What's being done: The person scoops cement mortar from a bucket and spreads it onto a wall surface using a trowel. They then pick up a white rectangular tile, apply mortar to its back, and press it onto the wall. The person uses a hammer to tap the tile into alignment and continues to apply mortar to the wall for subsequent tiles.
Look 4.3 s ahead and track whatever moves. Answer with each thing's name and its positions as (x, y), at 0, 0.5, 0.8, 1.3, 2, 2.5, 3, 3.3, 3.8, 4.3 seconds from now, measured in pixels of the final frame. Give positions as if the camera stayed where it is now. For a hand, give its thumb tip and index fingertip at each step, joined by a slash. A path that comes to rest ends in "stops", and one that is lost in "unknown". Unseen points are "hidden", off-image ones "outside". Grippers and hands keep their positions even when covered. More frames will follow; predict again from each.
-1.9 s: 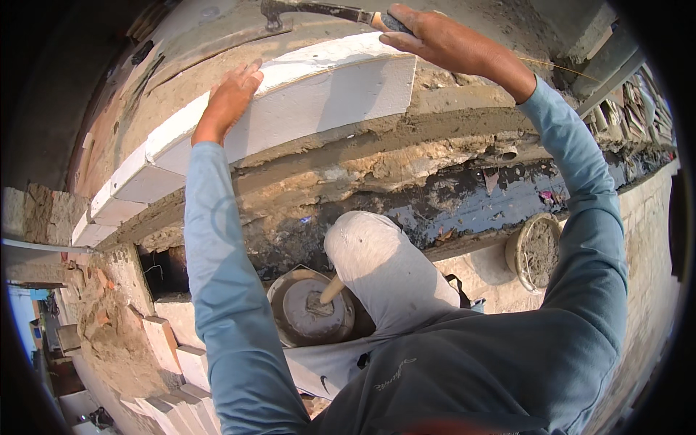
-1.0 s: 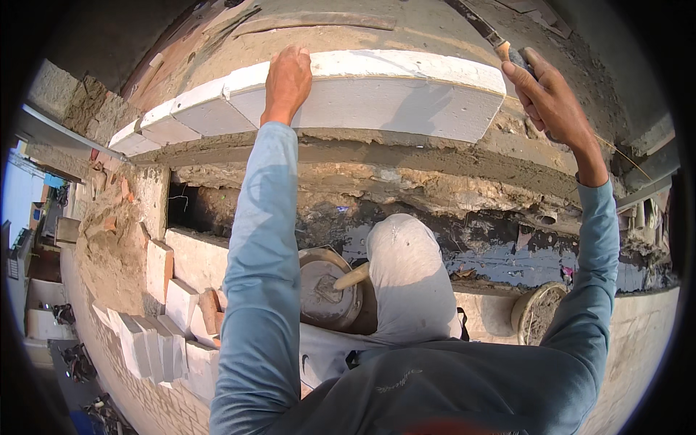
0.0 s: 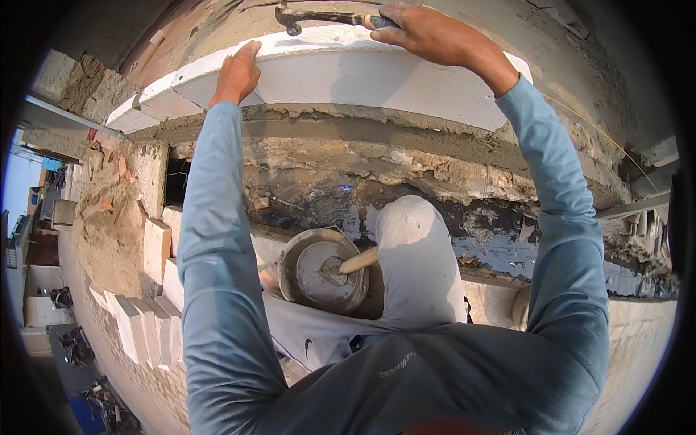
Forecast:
claw hammer: (332, 17) (529, 186) (515, 162) (524, 153) (511, 212) (477, 239) (463, 234) (476, 233) (565, 179) (529, 180)
left hand: (245, 67)/(255, 45) (333, 27)/(331, 21) (345, 34)/(340, 26) (343, 33)/(336, 24) (415, 51)/(408, 26) (311, 63)/(307, 57) (419, 58)/(403, 43) (310, 71)/(305, 71) (329, 33)/(312, 25) (337, 33)/(315, 24)
right hand: (377, 42)/(388, 34) (523, 205)/(516, 214) (517, 176)/(510, 188) (519, 164)/(514, 178) (499, 225)/(498, 235) (473, 258)/(474, 263) (464, 257)/(467, 262) (473, 252)/(472, 259) (549, 187)/(537, 194) (518, 199)/(513, 209)

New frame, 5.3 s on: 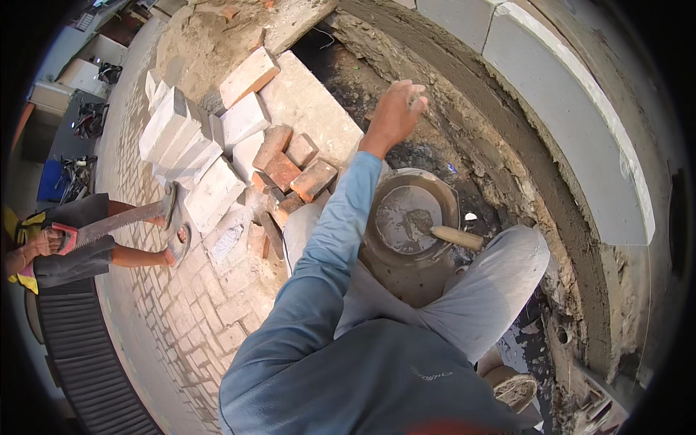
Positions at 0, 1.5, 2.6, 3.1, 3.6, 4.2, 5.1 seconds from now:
wooden-handled trowel: (433, 229) (454, 221) (426, 255) (429, 259) (482, 260) (459, 93) (554, 204)
left hand: (419, 101)/(414, 89) (326, 166)/(324, 163) (358, 244)/(367, 246) (361, 246)/(368, 248) (359, 245)/(366, 248) (352, 248)/(358, 252) (340, 216)/(333, 215)
right hand: (495, 332)/(491, 330) (493, 235)/(486, 223) (454, 272)/(456, 266) (460, 285)/(463, 275) (496, 285)/(501, 274) (467, 118)/(474, 107) (560, 237)/(564, 228)

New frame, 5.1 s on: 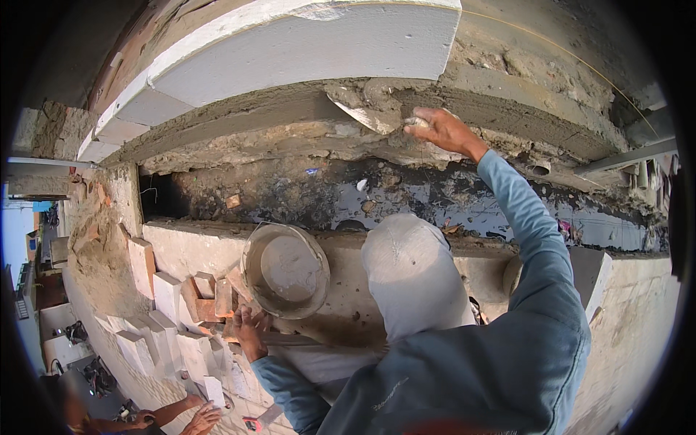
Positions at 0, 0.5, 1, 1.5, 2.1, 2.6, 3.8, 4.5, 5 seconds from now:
wooden-handled trowel: (378, 112) (473, 122) (583, 206) (550, 292) (548, 291) (547, 290) (536, 291) (534, 303) (541, 297)
left hand: (244, 306)/(245, 306) (216, 286)/(215, 282) (178, 230)/(182, 224) (203, 212)/(207, 203) (211, 215)/(215, 201) (203, 223)/(209, 206) (399, 309)/(404, 298) (560, 384)/(530, 273) (490, 271)/(466, 239)
right hand: (410, 131)/(417, 113) (506, 143)/(514, 125) (599, 249)/(600, 255) (565, 321)/(566, 314) (537, 360)/(540, 351) (538, 319)/(542, 313) (533, 305)/(535, 304) (535, 318)/(542, 319) (545, 301)/(545, 301)

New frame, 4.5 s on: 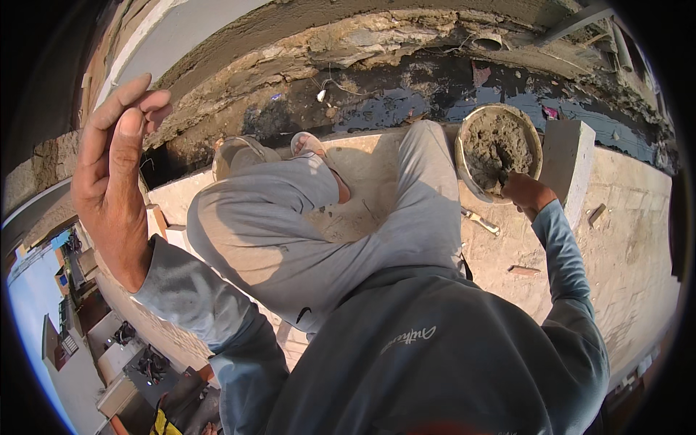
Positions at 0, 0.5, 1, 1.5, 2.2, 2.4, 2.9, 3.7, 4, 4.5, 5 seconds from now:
wooden-handled trowel: (501, 176) (508, 168) (497, 171) (514, 169) (513, 179) (519, 183) outside outside outside (546, 114) (519, 187)
left hand: (130, 111)/(141, 84) (259, 93)/(263, 84) (246, 119)/(246, 106) (222, 153)/(225, 144) (257, 114)/(250, 98) (260, 123)/(255, 108) (251, 128)/(246, 111) (265, 110)/(259, 92) (257, 108)/(252, 92) (236, 111)/(238, 103) (257, 99)/(255, 89)
right hand: (506, 193)/(516, 196) (513, 173)/(516, 174) (500, 186)/(506, 182) (524, 176)/(529, 170) (523, 207)/(523, 217) (534, 202)/(534, 216) (478, 12)/(491, 19) outside outside (567, 139)/(575, 142) (523, 197)/(529, 200)

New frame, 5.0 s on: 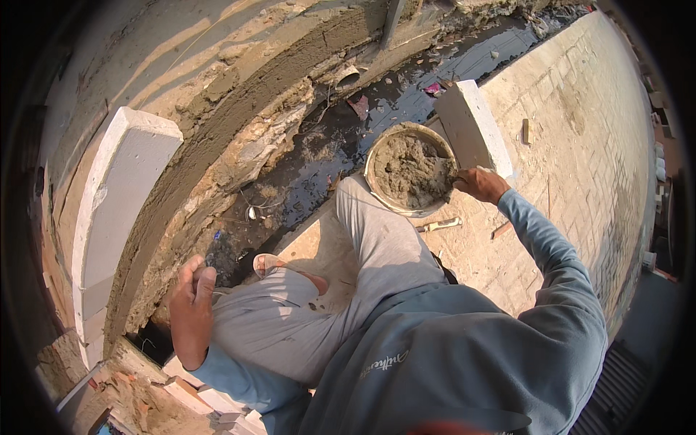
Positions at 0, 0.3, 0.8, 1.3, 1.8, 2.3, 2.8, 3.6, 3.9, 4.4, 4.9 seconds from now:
wooden-handled trowel: (446, 178) (433, 179) (356, 85) (263, 29) (298, 27) (406, 51) (441, 167) (416, 183) (430, 165) (316, 3) (316, 8)
left hand: (207, 267)/(199, 256) (229, 252)/(219, 243) (224, 251)/(212, 243) (213, 276)/(205, 269) (211, 271)/(201, 261) (203, 276)/(196, 265) (202, 274)/(198, 264) (231, 248)/(221, 242) (220, 263)/(209, 256) (210, 256)/(201, 249) (206, 271)/(197, 264)
right hand: (454, 184)/(461, 181) (451, 183)/(459, 189) (394, 87)/(405, 95) (301, 23)/(291, 13) (314, 16)/(325, 15) (434, 50)/(448, 55) (453, 178)/(459, 177) (434, 198)/(439, 210) (451, 169)/(458, 179) (359, 7)/outside (351, 7)/outside

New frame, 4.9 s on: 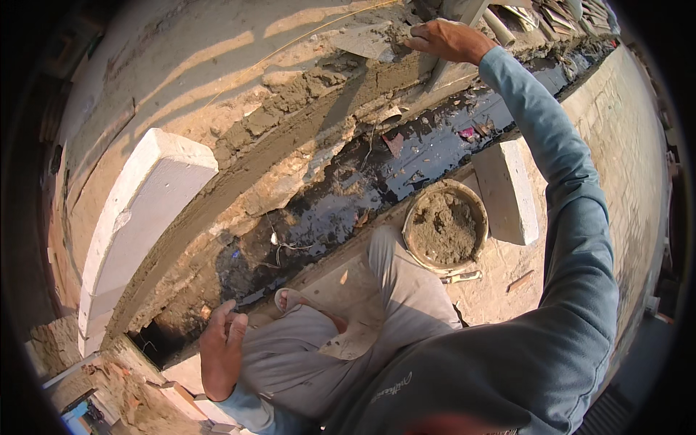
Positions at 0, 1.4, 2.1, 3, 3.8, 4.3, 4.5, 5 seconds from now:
wooden-handled trowel: (378, 42) (487, 201) (463, 250) (435, 105) (421, 32) (419, 60) (423, 76) (489, 208)
left hand: (242, 318)/(230, 306) (244, 319)/(237, 303) (262, 311)/(253, 296) (260, 299)/(246, 289) (236, 298)/(231, 294) (246, 297)/(237, 293) (248, 288)/(237, 282) (260, 286)/(249, 276)
right hand: (416, 50)/(412, 36) (506, 209)/(510, 201) (467, 256)/(472, 256) (439, 134)/(444, 139) (425, 47)/(417, 55) (416, 71)/(409, 79) (417, 92)/(414, 103) (506, 216)/(505, 215)

